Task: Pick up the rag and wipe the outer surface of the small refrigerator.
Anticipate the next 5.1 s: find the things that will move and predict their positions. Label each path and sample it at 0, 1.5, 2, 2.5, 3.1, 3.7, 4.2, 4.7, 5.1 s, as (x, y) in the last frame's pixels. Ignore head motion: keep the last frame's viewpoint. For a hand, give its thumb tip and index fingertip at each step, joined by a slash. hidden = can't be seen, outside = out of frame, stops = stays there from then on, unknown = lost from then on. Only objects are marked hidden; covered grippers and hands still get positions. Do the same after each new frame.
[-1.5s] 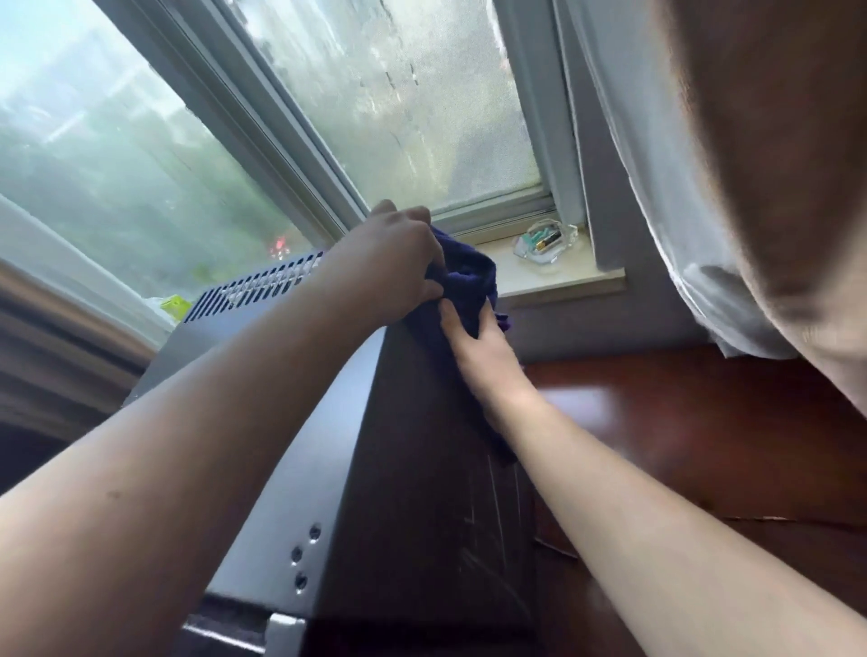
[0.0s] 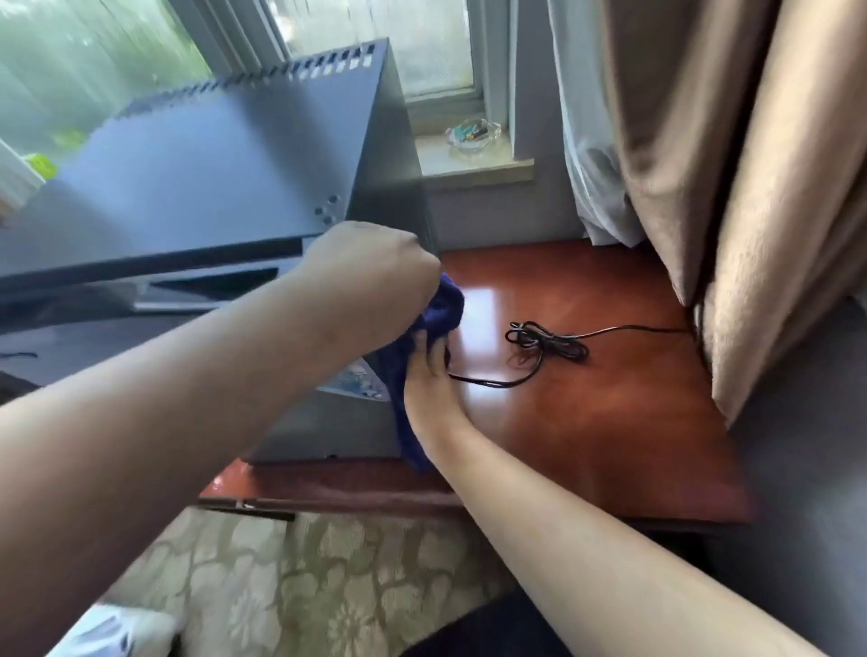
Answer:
blue cleaning rag: (423, 332) (440, 402) (456, 426) (457, 395) (440, 317) (410, 206) (432, 252) (468, 319) (470, 320)
right hand: (417, 339)/(426, 334) (439, 385)/(434, 366) (452, 404)/(444, 385) (461, 388)/(458, 368) (435, 319)/(429, 289) (411, 193)/(416, 170) (428, 236)/(423, 223) (460, 317)/(455, 297) (443, 341)/(448, 313)

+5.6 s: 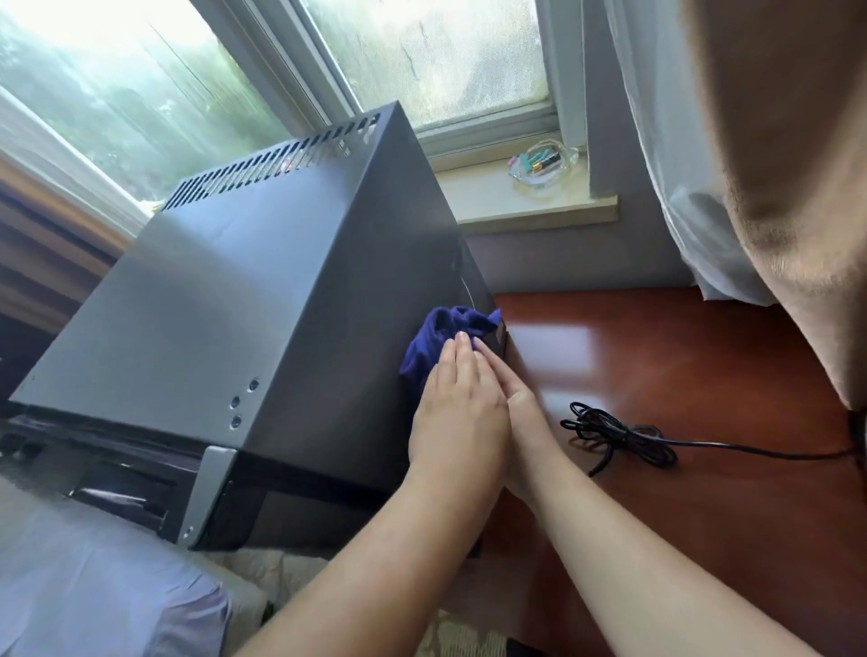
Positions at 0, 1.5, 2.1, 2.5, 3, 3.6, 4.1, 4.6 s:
blue cleaning rag: (444, 341) (461, 278) (473, 239) (498, 334) (482, 402) (467, 496) (483, 385) (489, 354)
left hand: (479, 390)/(473, 334) (474, 350)/(467, 280) (497, 278)/(486, 223) (514, 363)/(505, 326) (494, 451)/(485, 400) (485, 550)/(479, 486) (498, 435)/(490, 379) (499, 398)/(485, 343)
right hand: (472, 387)/(465, 353) (460, 320)/(463, 276) (483, 262)/(482, 241) (502, 351)/(507, 337) (480, 437)/(486, 408) (466, 519)/(471, 488) (485, 405)/(487, 387) (490, 380)/(487, 352)

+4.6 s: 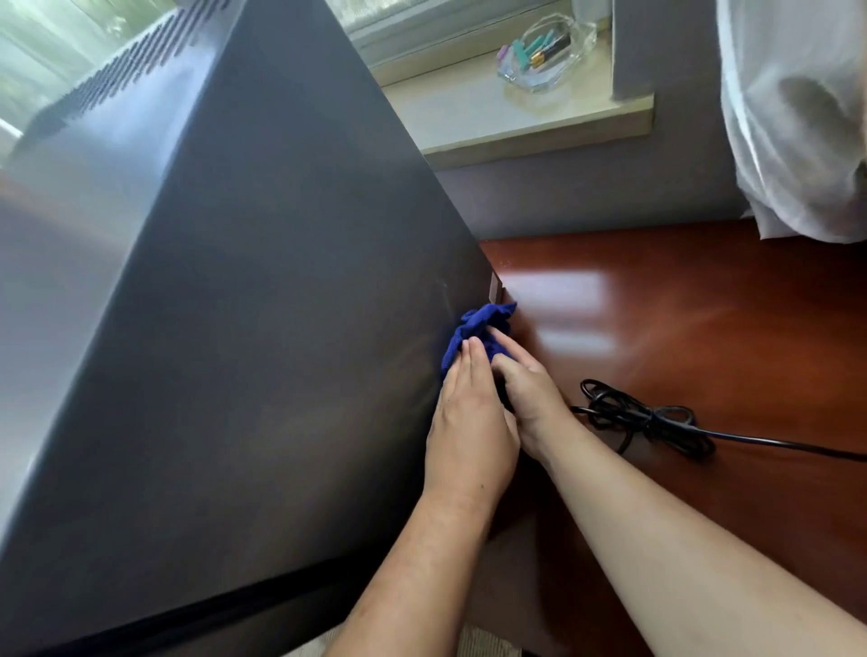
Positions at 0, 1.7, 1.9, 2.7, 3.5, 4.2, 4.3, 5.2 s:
blue cleaning rag: (477, 333) (407, 566) (324, 612) (323, 638) (457, 546) (480, 468) (484, 428) (500, 325)
left hand: (489, 394)/(469, 323) outside/(421, 596) outside outside (445, 576)/(469, 551) (476, 496)/(482, 476) (483, 457)/(487, 440) (488, 342)/(505, 337)
right hand: (480, 362)/(475, 326) (429, 585)/(442, 534) (362, 629)/(372, 551) (359, 636)/(348, 566) (451, 525)/(444, 509) (475, 463)/(470, 436) (480, 427)/(471, 411) (491, 319)/(500, 277)

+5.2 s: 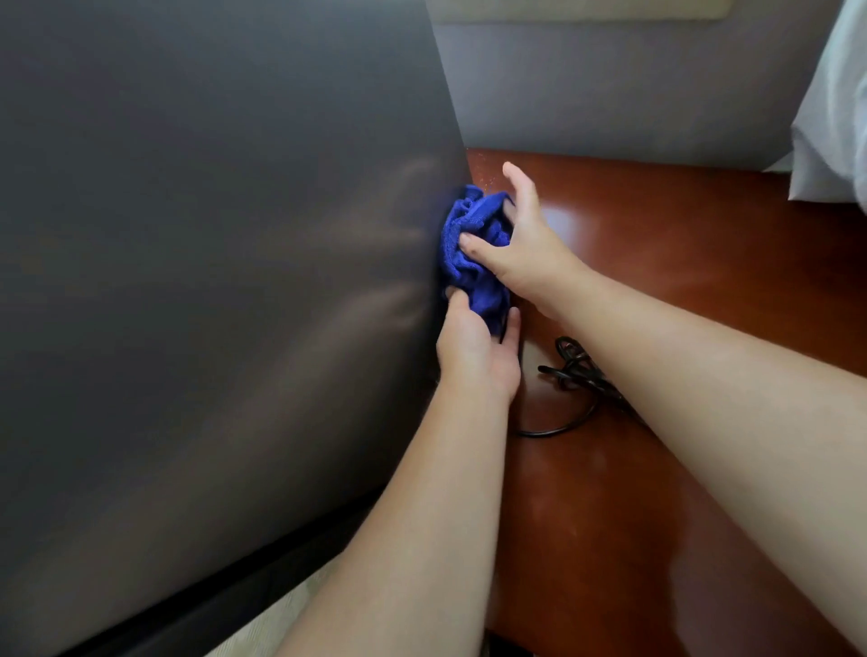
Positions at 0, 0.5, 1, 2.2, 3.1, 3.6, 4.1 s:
blue cleaning rag: (475, 255) (454, 362) (377, 529) (441, 340) (425, 31) hidden hidden
left hand: (457, 275)/(479, 272) (442, 377)/(449, 364) (354, 555)/(383, 522) (441, 359)/(458, 343) (421, 96)/(475, 67) unknown
right hand: (465, 245)/(485, 193) (437, 355)/(441, 315) (360, 530)/(370, 462) (439, 332)/(435, 282) (405, 32)/outside unknown

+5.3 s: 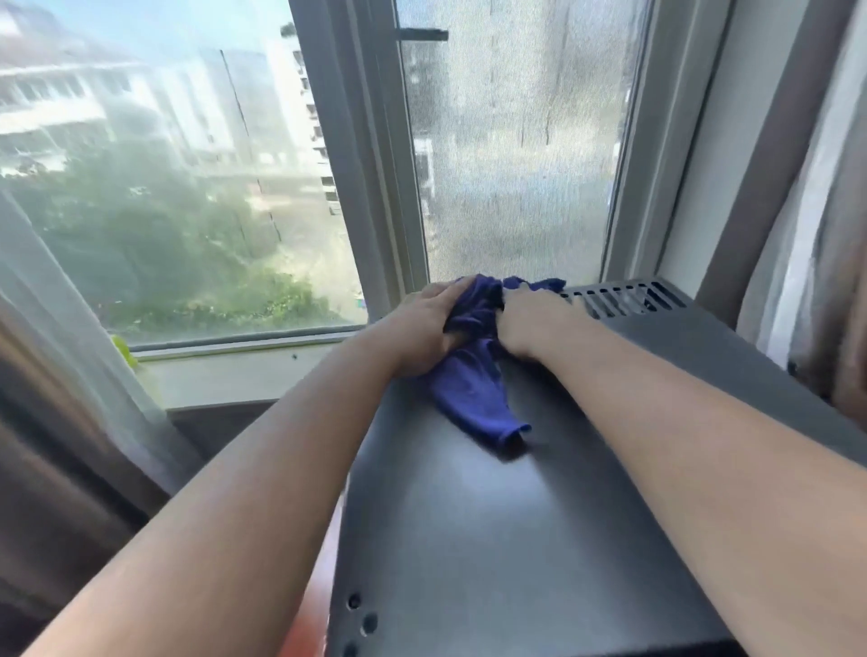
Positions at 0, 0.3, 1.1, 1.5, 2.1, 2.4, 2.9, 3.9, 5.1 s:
blue cleaning rag: (477, 352) (477, 359) outside outside (382, 395) (385, 325) (372, 353) (350, 576) (353, 448)
left hand: (469, 332)/(470, 271) (451, 359)/(467, 302) outside outside (345, 387)/(367, 341) (363, 324)/(380, 294) (346, 376)/(359, 329) (314, 633)/(333, 537) (348, 537)/(366, 477)
right hand: (505, 319)/(502, 306) (514, 349)/(515, 336) outside outside (391, 369)/(425, 336) (395, 303)/(423, 283) (381, 354)/(416, 326) (348, 552)/(362, 453) (360, 458)/(346, 411)

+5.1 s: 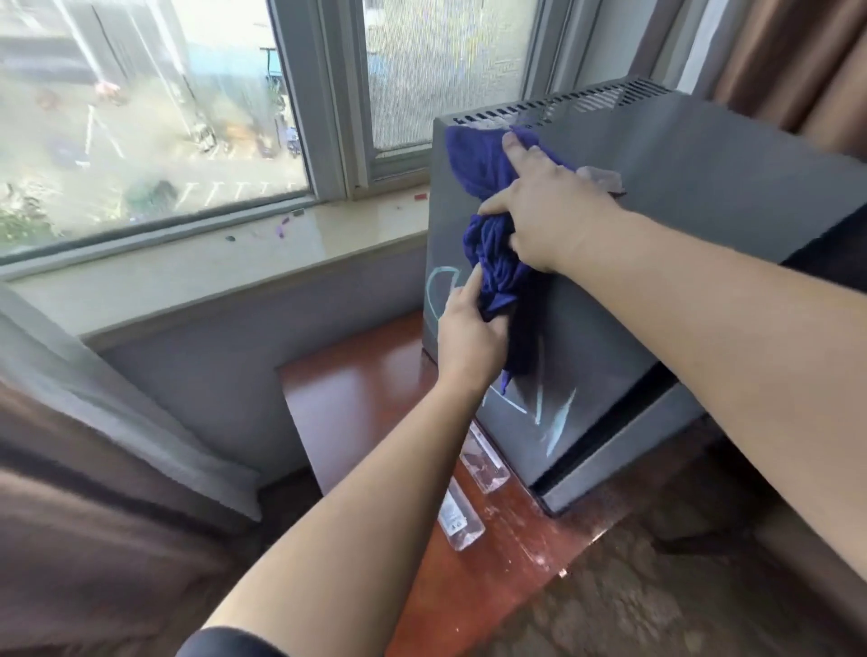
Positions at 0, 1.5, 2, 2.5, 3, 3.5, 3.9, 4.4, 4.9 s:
blue cleaning rag: (496, 237) (434, 247) (427, 256) (534, 382) (544, 403) (431, 292) (411, 285) (420, 317) (478, 387)
clear plastic bottle with white cap: (482, 458) (482, 458) (482, 458) (482, 458) (482, 458) (482, 458) (482, 458) (482, 458) (527, 535)
left hand: (509, 315)/(501, 267) (448, 317)/(446, 292) (450, 325)/(440, 294) (565, 481)/(543, 432) (566, 493)/(564, 473) (442, 351)/(443, 338) (420, 335)/(418, 316) (437, 356)/(432, 338) (496, 429)/(481, 404)
right hand: (524, 233)/(478, 204) (433, 254)/(430, 232) (426, 270)/(423, 250) (535, 410)/(525, 375) (552, 430)/(542, 394) (429, 305)/(427, 284) (404, 296)/(400, 278) (425, 333)/(419, 312) (490, 415)/(480, 386)

